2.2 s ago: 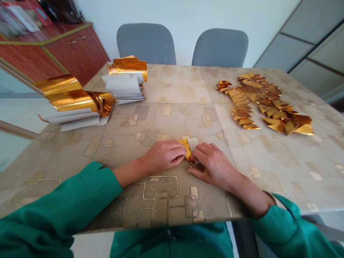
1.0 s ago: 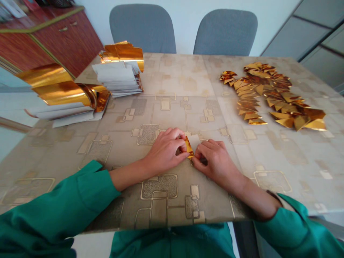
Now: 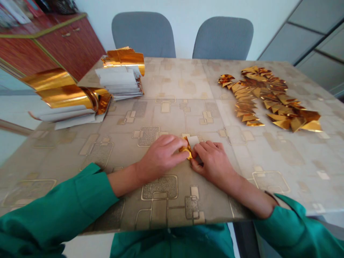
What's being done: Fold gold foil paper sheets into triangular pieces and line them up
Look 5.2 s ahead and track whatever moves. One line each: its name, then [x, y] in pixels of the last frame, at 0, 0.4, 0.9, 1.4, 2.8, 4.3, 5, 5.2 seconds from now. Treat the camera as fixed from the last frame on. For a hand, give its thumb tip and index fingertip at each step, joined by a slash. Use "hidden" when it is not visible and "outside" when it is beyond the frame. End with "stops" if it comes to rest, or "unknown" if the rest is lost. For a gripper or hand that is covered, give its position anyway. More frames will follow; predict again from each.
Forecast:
small folded gold foil sheet: [189, 146] [189, 146] [186, 148] [180, 150] stops
left hand: [186, 154]/[185, 154] [189, 158]/[184, 160] [181, 157]/[181, 158] [179, 165]/[182, 164] [178, 176]/[185, 164] [177, 174]/[184, 166] [171, 161]/[177, 161] [173, 161]/[176, 160]
right hand: [194, 157]/[195, 158] [196, 156]/[196, 157] [198, 161]/[193, 159] [189, 160]/[191, 162] [188, 156]/[191, 159] [195, 153]/[193, 151] [191, 159]/[183, 152] [188, 157]/[182, 149]

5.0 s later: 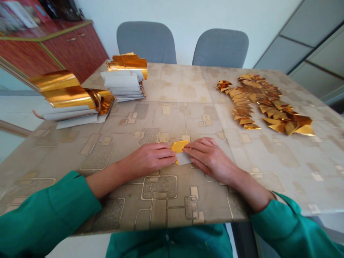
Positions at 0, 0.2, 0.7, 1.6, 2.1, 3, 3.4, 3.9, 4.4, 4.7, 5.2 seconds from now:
left hand: [171, 162]/[176, 162] [173, 162]/[175, 161] [176, 164]/[176, 160] [181, 169]/[175, 157] [179, 161]/[175, 158] [180, 159]/[175, 162] [180, 159]/[174, 161] [183, 160]/[177, 158] [179, 160]/[181, 159] [173, 169]/[182, 164] [167, 170]/[178, 165]
right hand: [191, 159]/[182, 153] [188, 157]/[181, 150] [189, 153]/[187, 141] [185, 162]/[184, 156] [187, 158]/[186, 158] stops

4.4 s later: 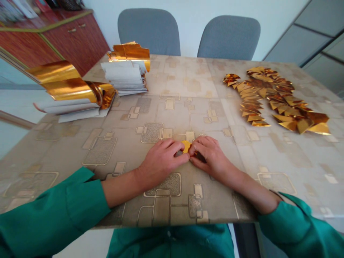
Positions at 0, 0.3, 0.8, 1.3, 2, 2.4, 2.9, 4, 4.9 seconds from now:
left hand: [182, 157]/[184, 156] [176, 166]/[186, 161] [170, 167]/[181, 162] [182, 160]/[184, 159] [180, 157]/[182, 156] [177, 160]/[178, 159] [173, 167]/[179, 164] [174, 171]/[182, 162] [175, 170]/[184, 163]
right hand: [191, 156]/[191, 157] [191, 156]/[191, 157] [191, 156]/[191, 157] [193, 153]/[191, 154] [191, 162]/[185, 154] [191, 158]/[187, 158] [186, 157]/[187, 160] [185, 154]/[190, 156] [192, 152]/[195, 144]

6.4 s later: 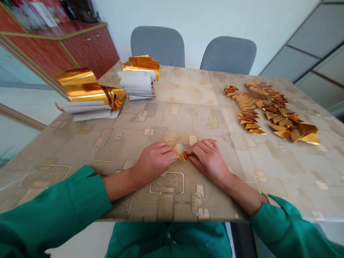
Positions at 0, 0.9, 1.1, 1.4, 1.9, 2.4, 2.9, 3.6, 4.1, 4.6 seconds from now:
small folded gold foil sheet: [182, 152] [181, 150] [181, 149] [179, 148] [183, 149] [181, 150] [182, 148] [182, 149] [185, 147] [192, 140]
left hand: [178, 157]/[177, 159] [175, 154]/[175, 152] [174, 150]/[173, 149] [175, 148]/[173, 149] [178, 154]/[184, 151] [176, 154]/[181, 150] [173, 160]/[182, 154] [175, 156]/[180, 151] [177, 150]/[180, 148] [189, 144]/[190, 141]
right hand: [189, 153]/[189, 156] [188, 152]/[188, 155] [187, 150]/[186, 151] [186, 147]/[184, 147] [189, 148]/[187, 148] [187, 151]/[186, 150] [185, 148]/[186, 148] [185, 148]/[184, 150] [198, 144]/[190, 143] [196, 141]/[196, 141]

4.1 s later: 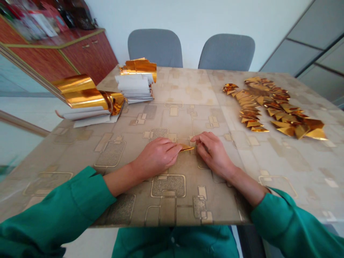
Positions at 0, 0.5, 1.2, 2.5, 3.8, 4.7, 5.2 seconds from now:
small folded gold foil sheet: [185, 148] [192, 141] [190, 147] [188, 152] [188, 156] stops
left hand: [177, 152]/[181, 149] [189, 145]/[190, 142] [189, 142]/[190, 148] [188, 153]/[190, 153] [182, 162]/[187, 157] [175, 166]/[186, 160] [174, 170]/[185, 164]
right hand: [199, 144]/[191, 144] [196, 142]/[196, 142] [195, 142]/[197, 147] [195, 148]/[195, 149] [196, 153]/[192, 155] [193, 145]/[193, 145] [188, 155]/[190, 153]

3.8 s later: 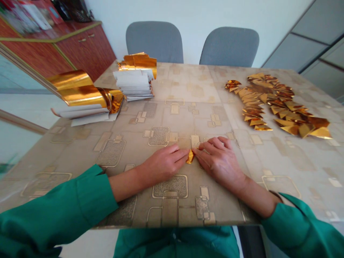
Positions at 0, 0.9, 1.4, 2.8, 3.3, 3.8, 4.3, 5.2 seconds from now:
small folded gold foil sheet: [190, 156] [190, 156] [187, 156] [185, 155] [188, 145] [192, 137] [191, 140] [194, 146]
left hand: [184, 162]/[188, 157] [176, 166]/[188, 160] [175, 170]/[187, 164] [171, 168]/[174, 157] [175, 153]/[177, 148] [196, 141]/[187, 142] [195, 147]/[194, 139] [194, 149]/[194, 147]
right hand: [198, 153]/[194, 155] [195, 145]/[195, 144] [189, 155]/[192, 153] [195, 148]/[193, 150] [195, 149]/[198, 152] [196, 148]/[197, 148] [198, 144]/[195, 141] [201, 148]/[197, 144]

